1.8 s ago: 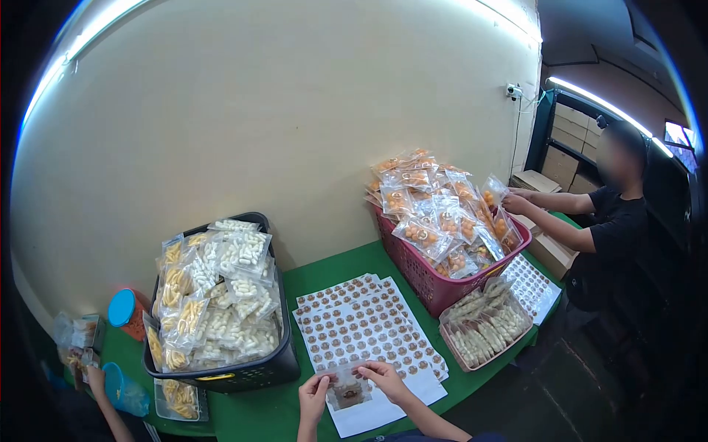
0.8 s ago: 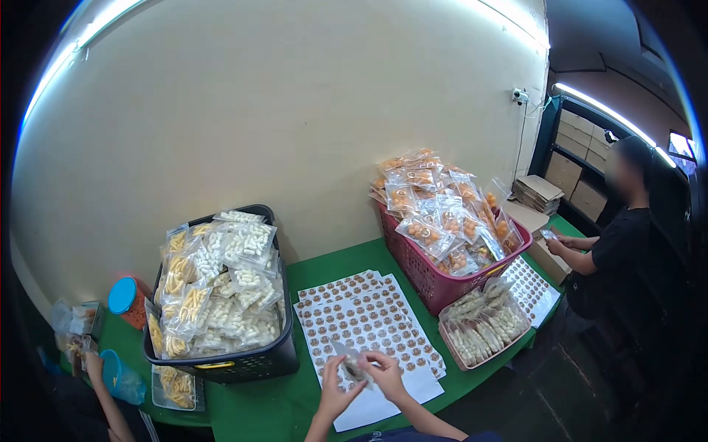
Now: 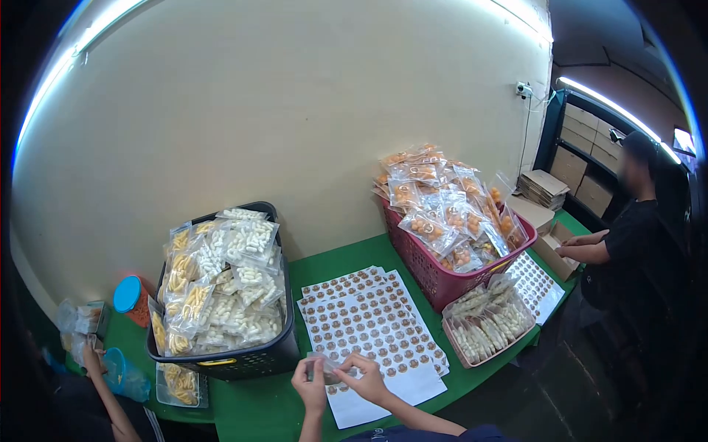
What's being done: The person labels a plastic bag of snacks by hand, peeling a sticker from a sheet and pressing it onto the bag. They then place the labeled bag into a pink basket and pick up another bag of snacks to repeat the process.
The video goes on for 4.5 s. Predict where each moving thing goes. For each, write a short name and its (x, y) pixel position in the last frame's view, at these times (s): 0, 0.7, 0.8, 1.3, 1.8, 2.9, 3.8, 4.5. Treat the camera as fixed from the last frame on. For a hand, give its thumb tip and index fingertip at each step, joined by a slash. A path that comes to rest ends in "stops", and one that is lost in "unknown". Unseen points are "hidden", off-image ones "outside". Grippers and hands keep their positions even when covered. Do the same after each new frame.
clear zip bag of white snacks: (325, 370) (327, 376) (338, 369) (359, 348) (388, 369) (509, 289) (500, 291) (500, 290)
left hand: (319, 361)/(320, 363) (311, 355)/(316, 355) (320, 359)/(313, 347) (351, 372)/(346, 356) (383, 386)/(386, 387) (436, 348)/(437, 345) stops
right hand: (337, 372)/(343, 372) (343, 371)/(345, 372) (353, 363)/(352, 364) (379, 354)/(379, 337) (399, 380)/(400, 375) (530, 282)/(526, 279) (516, 283)/(512, 279) (511, 292)/(508, 275)

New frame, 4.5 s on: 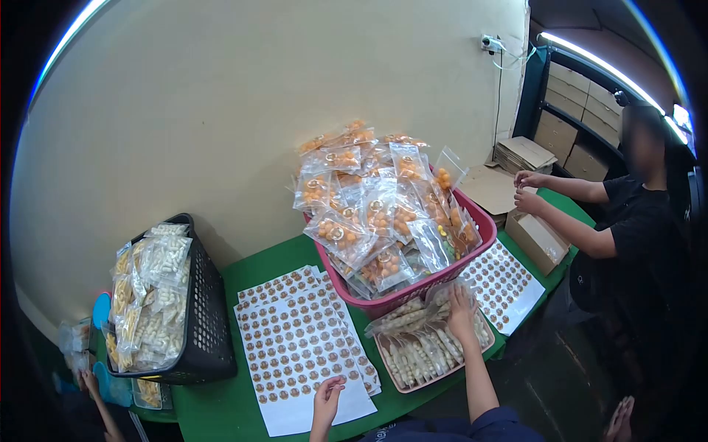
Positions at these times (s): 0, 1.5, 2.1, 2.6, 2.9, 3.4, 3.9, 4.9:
clear zip bag of white snacks: hidden (145, 313) (138, 315) (220, 379) (226, 398) (208, 396) (239, 387) (293, 357)
small round brown sticker: hidden hidden hidden hidden hidden (353, 374) (352, 375) (311, 366)
left hand: (338, 385)/(340, 379) (178, 412)/(179, 408) (187, 408)/(189, 403) (215, 406)/(220, 396) (232, 410)/(235, 400) (209, 407)/(210, 395) (240, 399)/(242, 386) (293, 368)/(299, 359)
right hand: (456, 310)/(452, 289) (136, 316)/(132, 303) (154, 310)/(152, 303) (246, 390)/(245, 384) (293, 400)/(293, 394) (354, 375)/(356, 370) (352, 378)/(353, 376) (315, 365)/(316, 350)

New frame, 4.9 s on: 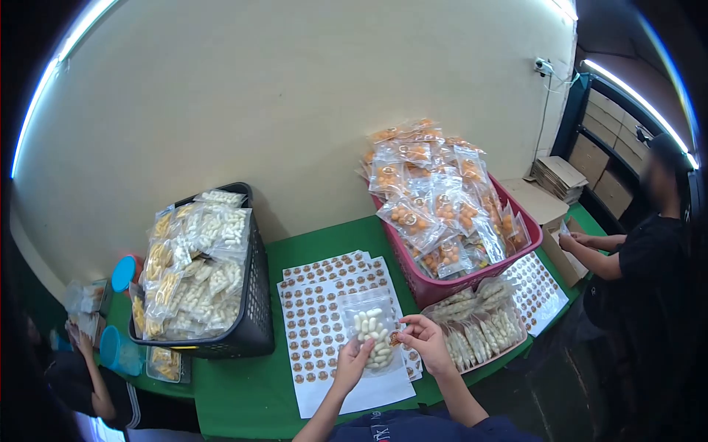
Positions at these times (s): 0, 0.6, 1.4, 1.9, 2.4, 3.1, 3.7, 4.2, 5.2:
clear zip bag of white snacks: (371, 330) (362, 328) (362, 327) (367, 330) (371, 266) (349, 252) (351, 253) (360, 261) (354, 263)
small round brown sticker: (395, 337) (370, 334) (367, 335) (370, 336) (373, 274) (352, 257) (352, 258) (364, 267) (355, 271)
left hand: (372, 341)/(374, 333) (358, 340)/(364, 330) (360, 339)/(364, 329) (368, 340)/(368, 328) (371, 276)/(366, 272) (347, 249)/(346, 252) (348, 252)/(347, 254) (358, 261)/(356, 260) (338, 238)/(341, 238)
right hand: (400, 336)/(401, 322) (374, 335)/(381, 323) (372, 336)/(384, 324) (370, 333)/(373, 328) (379, 269)/(374, 264) (358, 247)/(353, 249) (358, 255)/(353, 248) (369, 233)/(365, 232) (367, 233)/(358, 235)

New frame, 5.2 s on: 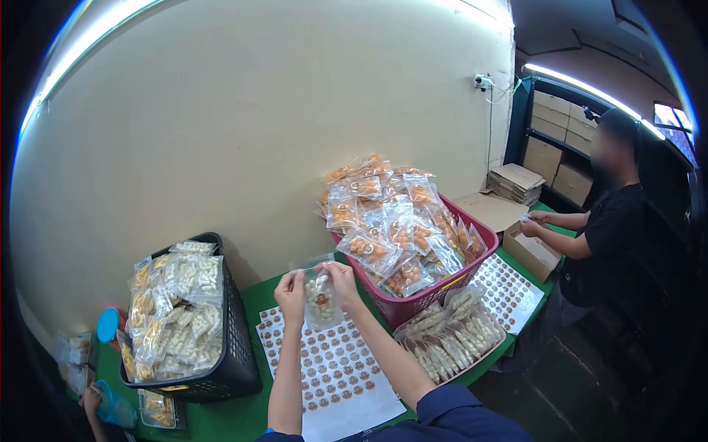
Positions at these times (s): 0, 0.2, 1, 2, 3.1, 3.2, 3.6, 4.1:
clear zip bag of white snacks: (319, 293) (314, 298) (315, 303) (318, 299) (333, 374) (339, 384) (349, 374) (448, 325)
small round brown sticker: (321, 299) (315, 302) hidden hidden (337, 379) (342, 388) (358, 382) hidden
left hand: (300, 272)/(304, 272) (290, 272)/(297, 273) (304, 279)/(306, 279) (324, 302)/(308, 284) (332, 379)/(334, 377) (340, 390)/(340, 386) (353, 392)/(346, 381) (312, 391)/(310, 386)
right hand: (327, 265)/(319, 267) (325, 266)/(314, 270) (318, 276)/(316, 276) (322, 284)/(320, 283) (337, 377)/(336, 372) (343, 386)/(343, 383) (365, 377)/(362, 371) (438, 326)/(436, 324)

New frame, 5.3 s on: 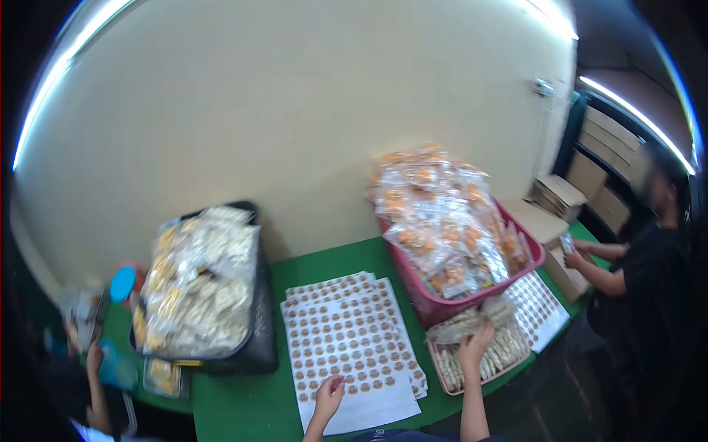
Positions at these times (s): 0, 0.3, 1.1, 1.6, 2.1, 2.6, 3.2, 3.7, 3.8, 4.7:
clear zip bag of white snacks: (242, 246) (242, 246) (242, 246) (242, 251) (225, 308) (319, 396) (283, 391) (311, 390) (308, 392) (309, 404)
left hand: (343, 384)/(342, 378) (340, 403)/(340, 397) (250, 416)/(250, 409) (190, 432)/(186, 427) (196, 415)/(193, 408) (264, 422)/(249, 396) (289, 397)/(285, 388) (311, 394)/(311, 386) (309, 397)/(309, 390) (317, 409)/(307, 399)
right hand: (468, 338)/(483, 319) (460, 348)/(475, 332) (296, 340)/(303, 316) (227, 286)/(232, 279) (214, 315)/(215, 299) (326, 405)/(339, 397) (383, 390)/(390, 380) (394, 385)/(394, 379) (392, 385)/(394, 380) (382, 387)/(382, 386)

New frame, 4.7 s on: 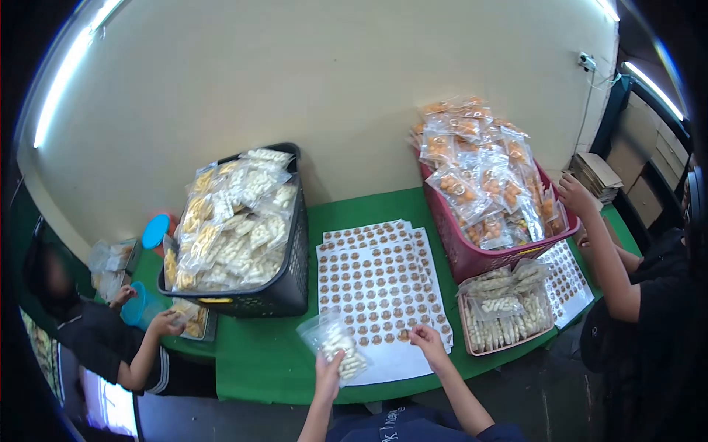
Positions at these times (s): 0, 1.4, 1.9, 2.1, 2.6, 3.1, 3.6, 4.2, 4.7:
clear zip bag of white snacks: (335, 347) (376, 338) (386, 336) (394, 335) (372, 325) (330, 306) (313, 311) (315, 324) (306, 337)
small round brown sticker: (412, 335) (385, 343) (388, 343) (396, 343) (373, 331) (340, 312) (327, 315) (330, 330) (320, 342)
left hand: (342, 351)/(334, 341) (381, 351)/(376, 335) (386, 343)/(384, 334) (389, 343)/(389, 333) (372, 332)/(372, 325) (337, 316)/(340, 310) (321, 321)/(324, 312) (323, 335)/(325, 328) (315, 339)/(317, 341)
right hand: (410, 335)/(410, 334) (383, 336)/(385, 329) (391, 341)/(394, 330) (401, 343)/(399, 331) (378, 334)/(380, 320) (343, 318)/(346, 304) (329, 318)/(330, 306) (331, 321)/(333, 325) (321, 338)/(325, 339)

